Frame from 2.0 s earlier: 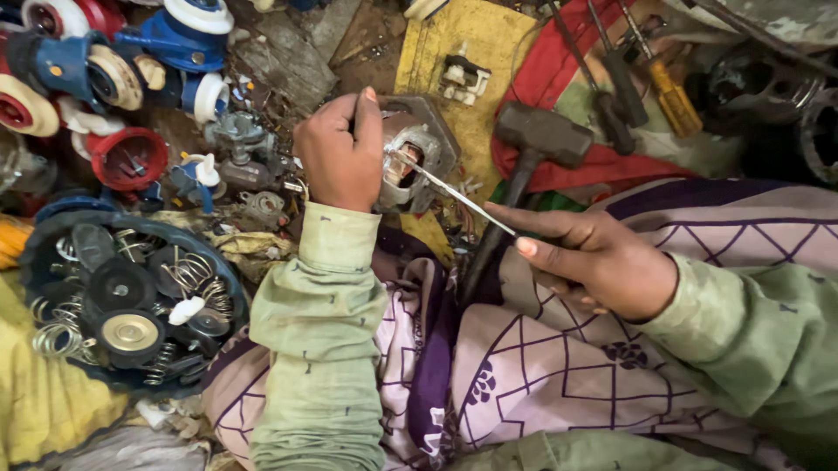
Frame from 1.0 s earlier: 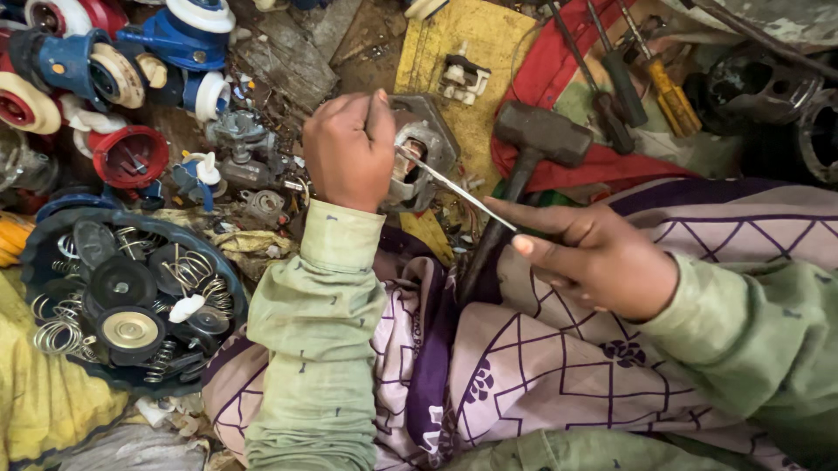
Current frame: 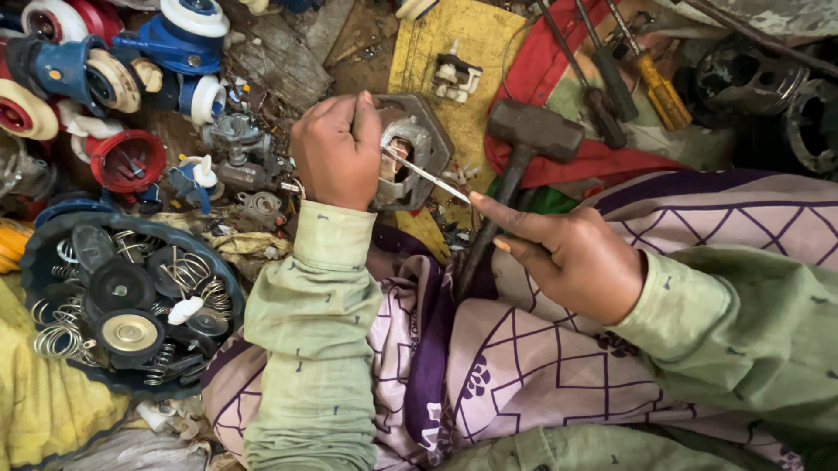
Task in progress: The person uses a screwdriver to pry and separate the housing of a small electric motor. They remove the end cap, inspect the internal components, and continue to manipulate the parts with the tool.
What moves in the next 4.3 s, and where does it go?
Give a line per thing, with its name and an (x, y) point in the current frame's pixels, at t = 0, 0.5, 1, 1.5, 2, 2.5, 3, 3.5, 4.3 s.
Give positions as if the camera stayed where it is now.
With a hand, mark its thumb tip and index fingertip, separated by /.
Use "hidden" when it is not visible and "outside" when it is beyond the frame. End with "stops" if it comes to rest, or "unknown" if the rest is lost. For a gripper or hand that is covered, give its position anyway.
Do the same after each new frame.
green-handled screwdriver: (488, 212) (499, 207) (496, 212) (497, 228) (496, 229) (491, 229) (489, 223) (524, 211) (515, 191)
left hand: (364, 95)/(368, 106) (366, 90)/(366, 112) (361, 91)/(361, 119) (378, 108)/(379, 109) (375, 112)/(377, 110) (375, 113)/(378, 111) (374, 112)/(374, 111) (376, 106)/(379, 109) (359, 102)/(367, 108)
right hand: (509, 249)/(477, 196) (513, 238)/(486, 188) (531, 225)/(485, 201) (519, 241)/(473, 207) (509, 251)/(477, 212) (508, 259)/(476, 209) (507, 259)/(476, 200) (568, 236)/(550, 145) (604, 194)/(565, 175)

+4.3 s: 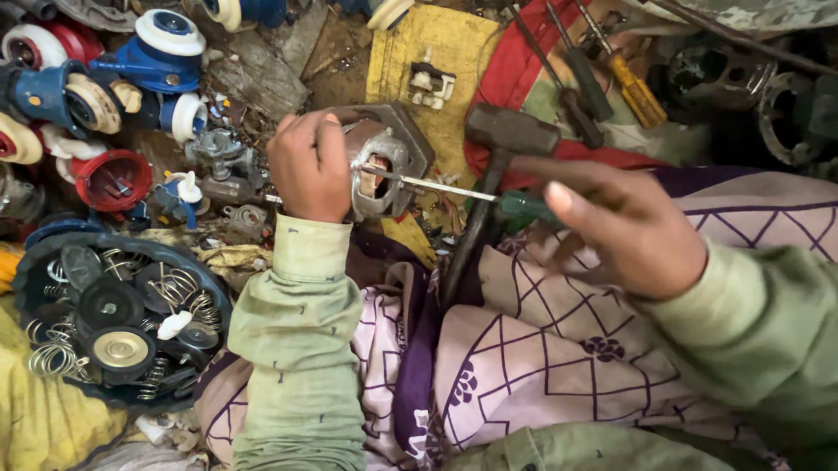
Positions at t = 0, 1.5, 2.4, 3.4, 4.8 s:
left hand: (330, 115)/(339, 120) (330, 119)/(339, 113) (331, 125)/(343, 117) (309, 124)/(330, 109) (318, 126)/(334, 114)
right hand: (568, 199)/(534, 180) (541, 207)/(531, 174) (525, 217)/(507, 173) (545, 170)/(503, 179) (528, 221)/(519, 174)

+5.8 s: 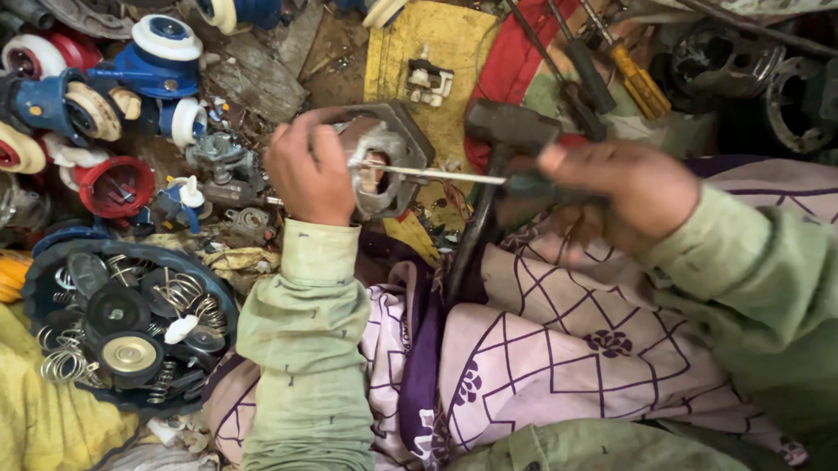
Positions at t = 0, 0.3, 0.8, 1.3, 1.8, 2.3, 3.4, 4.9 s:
green-handled screwdriver: (487, 179) (485, 184) (486, 179) (486, 196) (490, 184) (488, 177) (479, 197) (484, 180)
right hand: (536, 147)/(515, 185) (542, 214)/(517, 171) (538, 204)/(523, 163) (523, 209)/(512, 226) (556, 147)/(502, 167) (571, 174)/(553, 120) (528, 221)/(522, 152) (529, 212)/(531, 167)

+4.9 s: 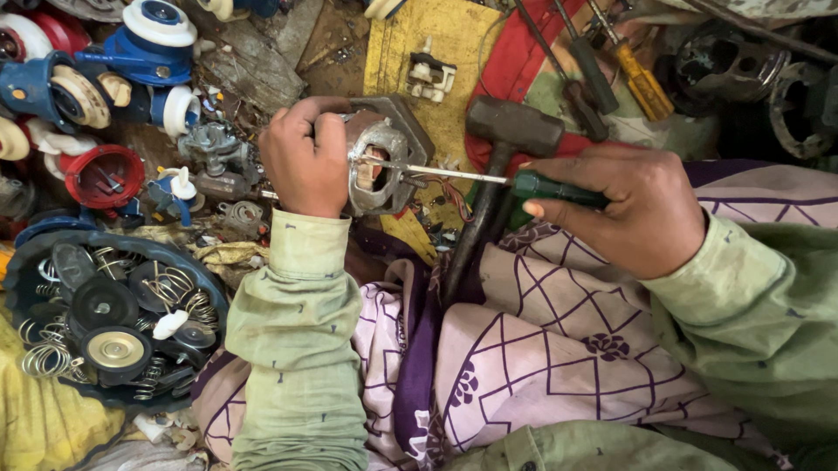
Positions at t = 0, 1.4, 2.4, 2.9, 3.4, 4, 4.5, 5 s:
right hand: (532, 212)/(535, 166) (540, 204)/(519, 162) (582, 159)/(569, 175) (578, 164)/(577, 204) (571, 190)/(548, 145) (561, 152)/(516, 168) (567, 188)/(555, 117) (536, 208)/(544, 158)

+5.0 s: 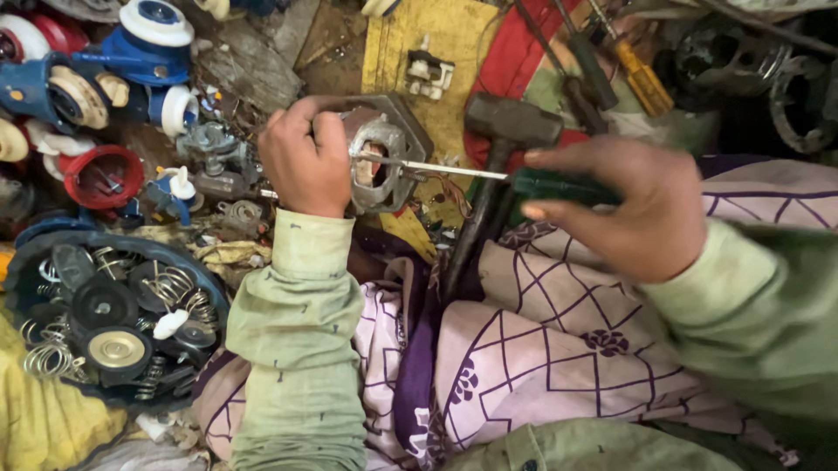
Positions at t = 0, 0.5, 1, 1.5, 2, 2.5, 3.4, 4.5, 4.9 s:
right hand: (534, 205)/(542, 155) (543, 197)/(520, 157) (534, 200)/(526, 152) (531, 194)/(529, 158) (527, 196)/(504, 205) (550, 160)/(513, 172) (533, 206)/(525, 162) (549, 201)/(542, 159) (537, 203)/(537, 170)

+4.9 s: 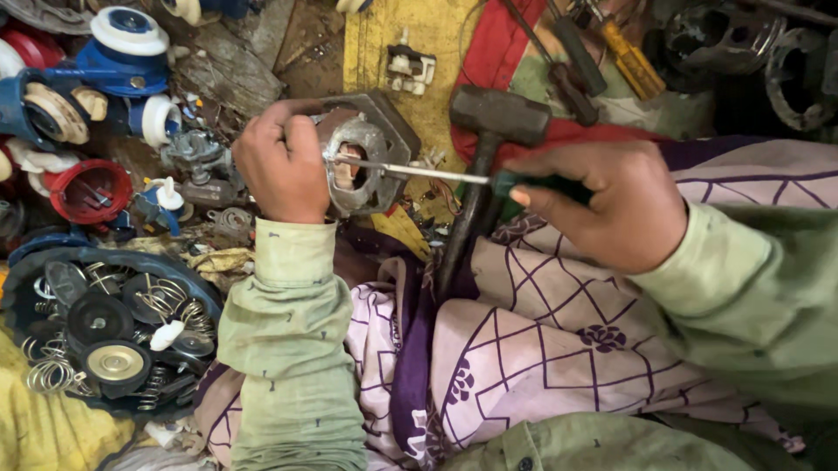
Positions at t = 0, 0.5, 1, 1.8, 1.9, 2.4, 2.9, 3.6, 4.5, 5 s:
green-handled screwdriver: (470, 178) (471, 179) (474, 175) (474, 176) (476, 175) (480, 179) (474, 176) (480, 178) (479, 195) (475, 193)
small electric motor with gray metal housing: (344, 157) (345, 157) (349, 165) stops
left hand: (297, 117)/(309, 105) (296, 119)/(310, 107) (311, 154)/(320, 123) (332, 182)/(343, 143) (330, 184)/(343, 142) (334, 178)/(340, 150) stops
right hand: (522, 199)/(520, 165) (527, 199)/(523, 180) (538, 157)/(520, 159) (512, 196)/(519, 171) (523, 193)/(527, 160) (529, 207)/(517, 164) (523, 200)/(510, 160) (528, 201)/(510, 163) (521, 234)/(516, 174) (521, 220)/(510, 162)

